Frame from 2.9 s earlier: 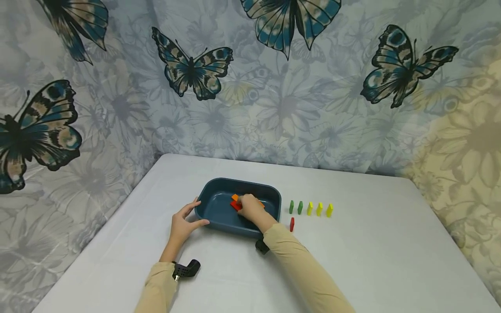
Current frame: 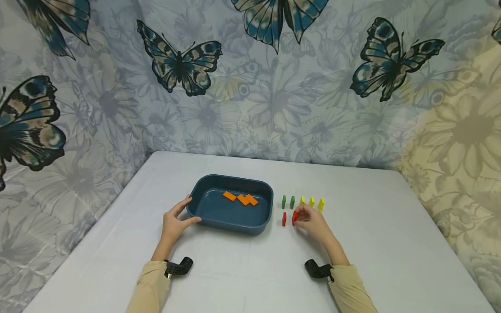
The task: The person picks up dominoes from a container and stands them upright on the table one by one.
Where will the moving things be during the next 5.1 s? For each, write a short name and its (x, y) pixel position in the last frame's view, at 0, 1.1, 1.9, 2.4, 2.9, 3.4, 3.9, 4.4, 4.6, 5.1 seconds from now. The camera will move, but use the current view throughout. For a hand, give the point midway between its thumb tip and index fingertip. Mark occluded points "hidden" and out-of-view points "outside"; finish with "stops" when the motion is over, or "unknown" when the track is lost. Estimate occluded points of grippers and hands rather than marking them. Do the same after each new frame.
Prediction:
orange domino: (251, 200) (251, 200) (251, 200) (246, 197) (246, 192) (268, 181) (299, 201) (306, 213) (306, 215) (306, 218)
right hand: (302, 219) (303, 210) (256, 179) (252, 200) (251, 194) (274, 180) (304, 200) (314, 212) (314, 215) (312, 218)

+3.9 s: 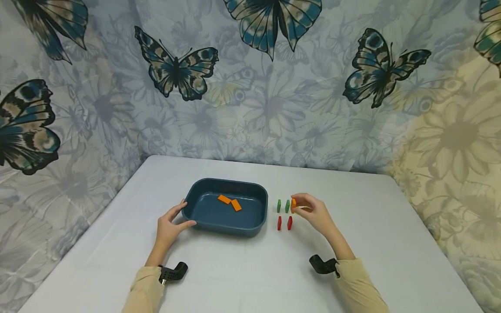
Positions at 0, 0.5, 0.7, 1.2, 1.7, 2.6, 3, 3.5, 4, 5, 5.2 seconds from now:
orange domino: (294, 205) (300, 217) (301, 219) stops
orange domino: (236, 205) (236, 205) (236, 205) (236, 205) (236, 205) (236, 205) (235, 206) (232, 203) (287, 203) (309, 222) (310, 222)
right hand: (298, 204) (308, 216) (309, 219) (307, 221) (306, 219) (239, 200) (238, 206) (239, 203) (292, 205) (316, 223) (315, 222)

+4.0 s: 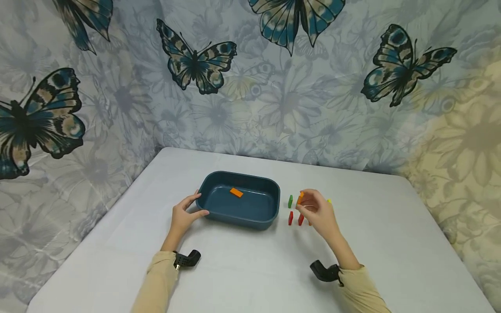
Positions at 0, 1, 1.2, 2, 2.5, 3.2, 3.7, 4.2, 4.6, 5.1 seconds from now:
orange domino: (301, 198) (321, 219) stops
orange domino: (236, 192) (236, 192) (236, 192) (236, 192) (236, 192) (241, 203) (256, 198) (305, 194) (334, 204) hidden
right hand: (305, 200) (328, 220) (327, 219) (331, 181) (239, 188) (250, 204) (262, 199) (311, 195) (340, 206) unknown

